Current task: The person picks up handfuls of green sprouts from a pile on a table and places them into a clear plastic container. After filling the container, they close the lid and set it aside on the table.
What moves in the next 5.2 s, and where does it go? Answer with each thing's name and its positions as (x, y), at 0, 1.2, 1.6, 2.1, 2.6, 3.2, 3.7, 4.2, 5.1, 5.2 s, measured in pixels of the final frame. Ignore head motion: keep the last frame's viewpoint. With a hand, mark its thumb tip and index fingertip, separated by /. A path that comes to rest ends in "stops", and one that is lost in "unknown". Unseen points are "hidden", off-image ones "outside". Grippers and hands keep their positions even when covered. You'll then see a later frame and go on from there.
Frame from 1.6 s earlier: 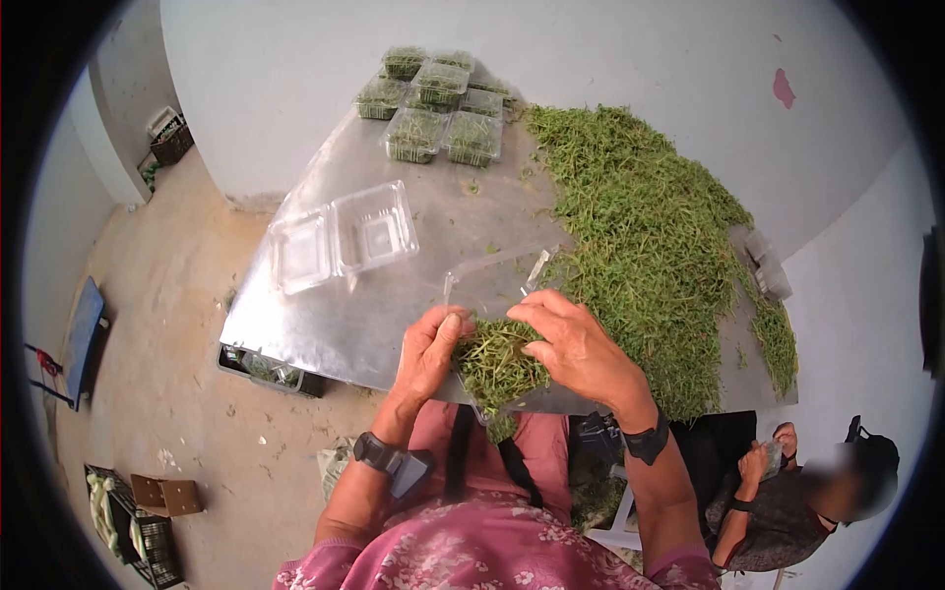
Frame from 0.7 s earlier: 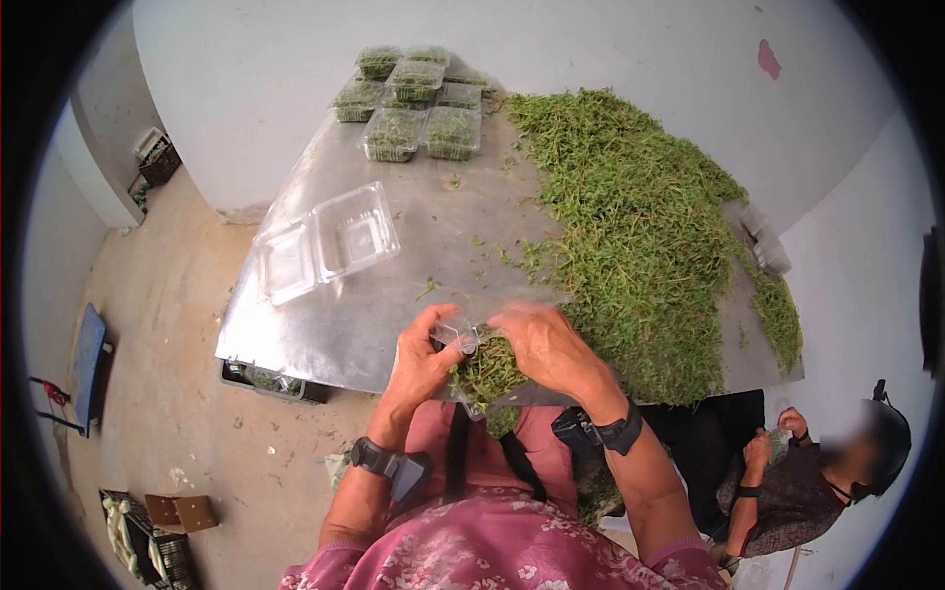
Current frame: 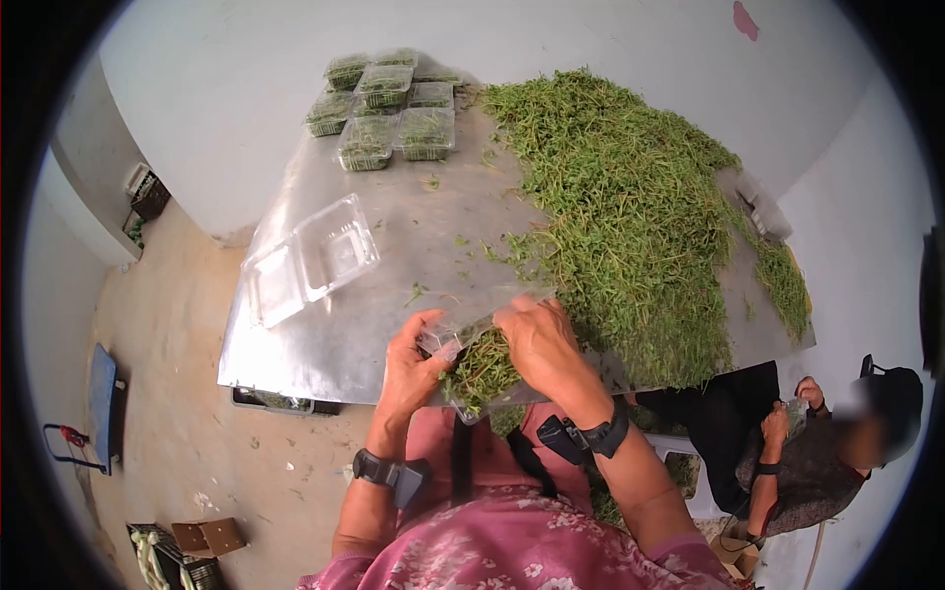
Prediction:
right hand: (510, 323)/(505, 327) (510, 362)/(497, 335) (528, 353)/(525, 325) (491, 373)/(489, 358) (489, 368)/(483, 347) (627, 414)/(636, 406) (601, 452)/(606, 460) (564, 529)/(568, 527) (611, 388)/(631, 379) (609, 387)/(630, 377)

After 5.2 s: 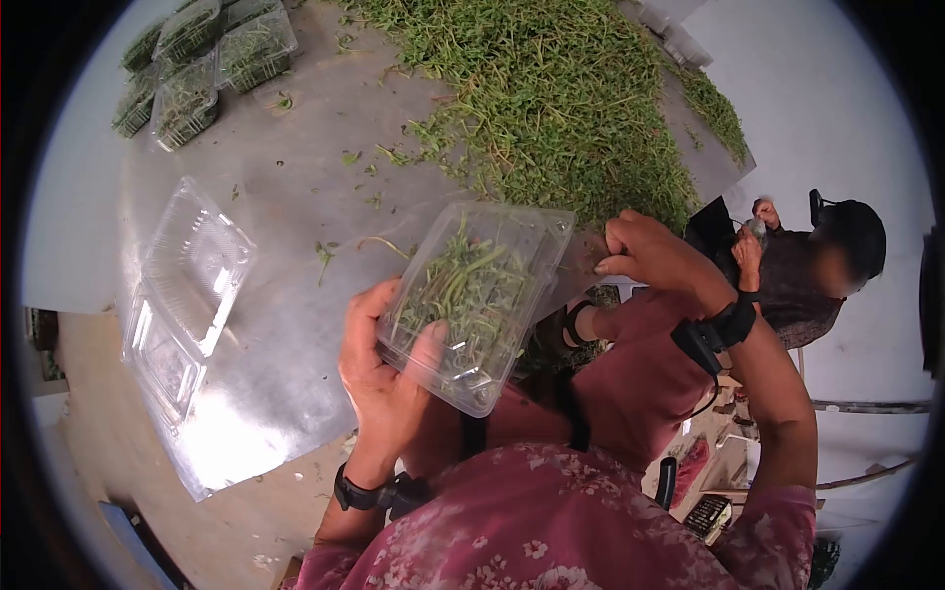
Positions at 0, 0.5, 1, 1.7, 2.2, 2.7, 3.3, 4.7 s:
clear plastic clamshell container of sprouts: (472, 301) (471, 304) (469, 304) (473, 307) (478, 307) (500, 275) stops
left hand: (436, 329)/(400, 288) (437, 328)/(400, 292) (436, 328)/(400, 293) (439, 330)/(394, 293) (437, 325)/(401, 291) (473, 296)/(426, 264) (474, 290)/(418, 263) (468, 294)/(426, 260)
right hand: (604, 271)/(625, 253) (605, 274)/(626, 255) (601, 275)/(623, 254) (606, 267)/(627, 255) (643, 91)/(659, 97) (593, 80)/(604, 90) (550, 104)/(550, 108) (609, 51)/(600, 54)

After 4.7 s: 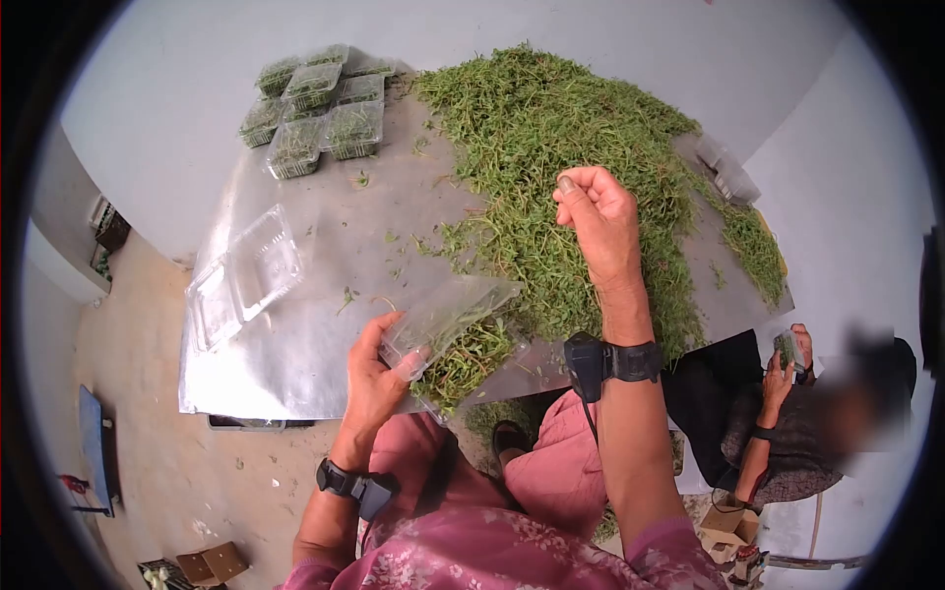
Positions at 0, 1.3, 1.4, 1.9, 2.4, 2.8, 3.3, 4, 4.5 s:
clear plastic clamshell container of sprouts: (456, 348) (447, 337) (448, 338) (449, 338) (448, 338) (441, 337) (434, 342) stops
small bunch of green sprouts: hidden hidden hidden hidden (547, 256) (517, 265) (448, 358) hidden hidden
left hand: (424, 352)/(406, 320) (394, 322)/(399, 318) (395, 324)/(399, 319) (396, 324)/(400, 319) (394, 325)/(397, 317) (387, 322)/(392, 311) (386, 322)/(392, 311) (394, 327)/(390, 311) (438, 402)/(360, 308)
right hand: (561, 181)/(558, 185) (558, 240)/(567, 237) (560, 247)/(567, 241) (546, 265)/(557, 243) (557, 253)/(553, 248) (534, 264)/(530, 258) (464, 350)/(457, 345) (464, 356)/(470, 350) (470, 347)/(462, 350)

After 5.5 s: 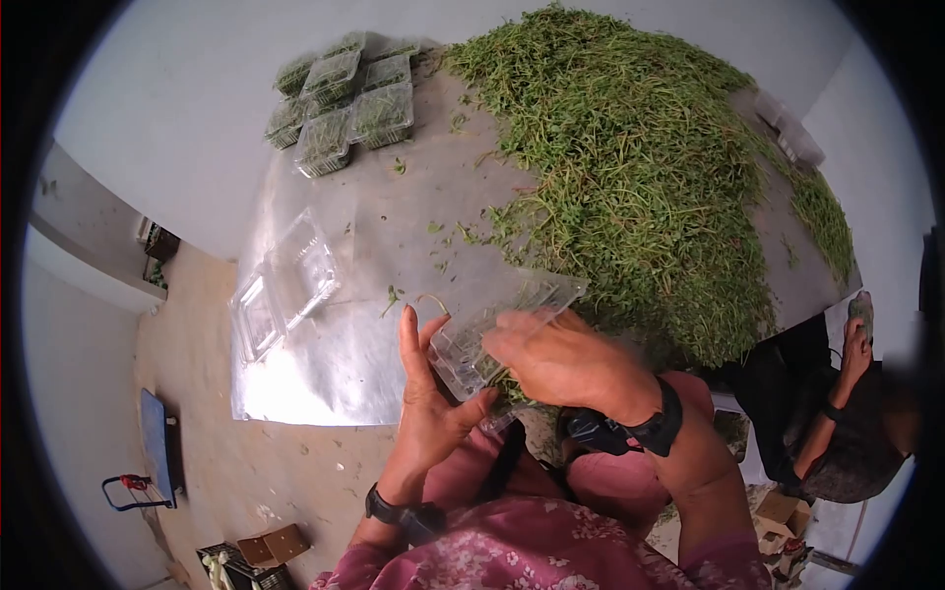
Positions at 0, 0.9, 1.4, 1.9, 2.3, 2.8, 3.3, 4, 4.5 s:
clear plastic clamshell container of sprouts: (499, 342) (493, 326) (491, 327) (489, 322) (488, 321) (487, 319) (492, 324) (488, 332) (490, 333)
left hand: (494, 394)/(404, 307) (473, 369)/(413, 295) (484, 371)/(413, 294) (490, 362)/(403, 296) (488, 363)/(403, 296) (488, 361)/(407, 296) (484, 363)/(416, 297) (492, 415)/(430, 312) (491, 414)/(437, 315)
right hand: (511, 359)/(504, 351) (553, 302)/(548, 289) (530, 320)/(523, 321) (540, 318)/(531, 316) (557, 328)/(562, 316) (535, 301)/(531, 297) (561, 258)/(559, 252) (527, 325)/(520, 267) (524, 330)/(509, 260)

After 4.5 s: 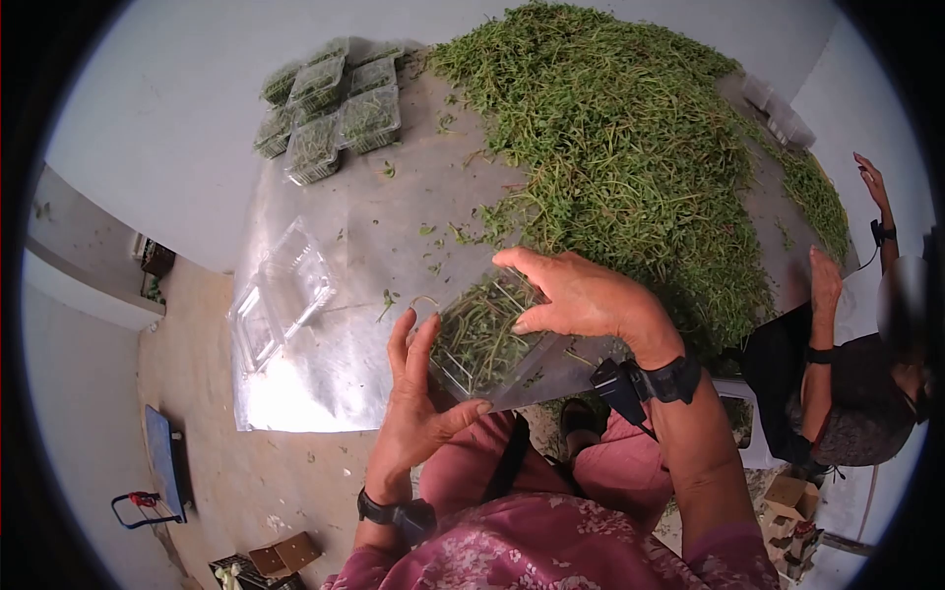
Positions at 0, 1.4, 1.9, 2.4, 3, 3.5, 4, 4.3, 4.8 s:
clear plastic clamshell container of sprouts: (486, 332) (486, 331) (483, 327) (481, 325) (474, 325) (509, 354) (502, 382) (495, 400) (478, 435)
left hand: (491, 413)/(432, 316) (501, 406)/(425, 327) (499, 401)/(422, 326) (504, 398)/(419, 327) (505, 393)/(416, 328) (510, 438)/(488, 377) (417, 381)/(403, 361) (433, 354)/(437, 352) (424, 387)/(430, 387)
right hand: (520, 327)/(502, 258) (543, 302)/(532, 287) (544, 290)/(523, 275) (536, 283)/(523, 269) (523, 272)/(517, 254) (499, 263)/(498, 250) (466, 295)/(467, 269) (447, 325)/(447, 294) (427, 372)/(429, 351)

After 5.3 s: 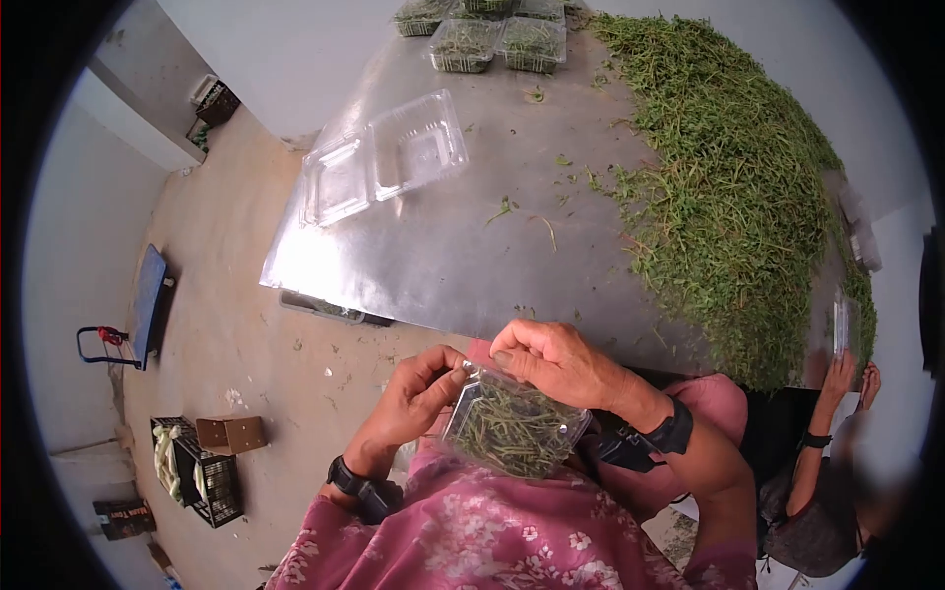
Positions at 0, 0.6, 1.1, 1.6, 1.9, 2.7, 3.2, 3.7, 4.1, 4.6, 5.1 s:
clear plastic clamshell container of sprouts: (512, 422) (507, 424) (530, 405) (532, 407) (525, 415) (529, 415) (529, 416) (522, 418) (517, 418) (510, 423) (504, 421)
left hand: (465, 373)/(469, 378) (450, 373)/(456, 377) (464, 394)/(472, 378) (474, 387)/(477, 383) (472, 398)/(474, 392) (481, 395)/(485, 390) (483, 394)/(485, 393) (476, 395)/(480, 391) (469, 404)/(470, 392) (472, 405)/(470, 401) (466, 398)/(471, 389)
right hand: (498, 359)/(502, 358) (563, 414)/(573, 410) (586, 397)/(597, 392) (581, 392)/(587, 385) (578, 402)/(577, 391) (583, 399)/(582, 392) (581, 400)/(583, 395) (575, 401)/(576, 396) (575, 399)/(574, 395) (574, 407)/(572, 400) (566, 410)/(562, 400)

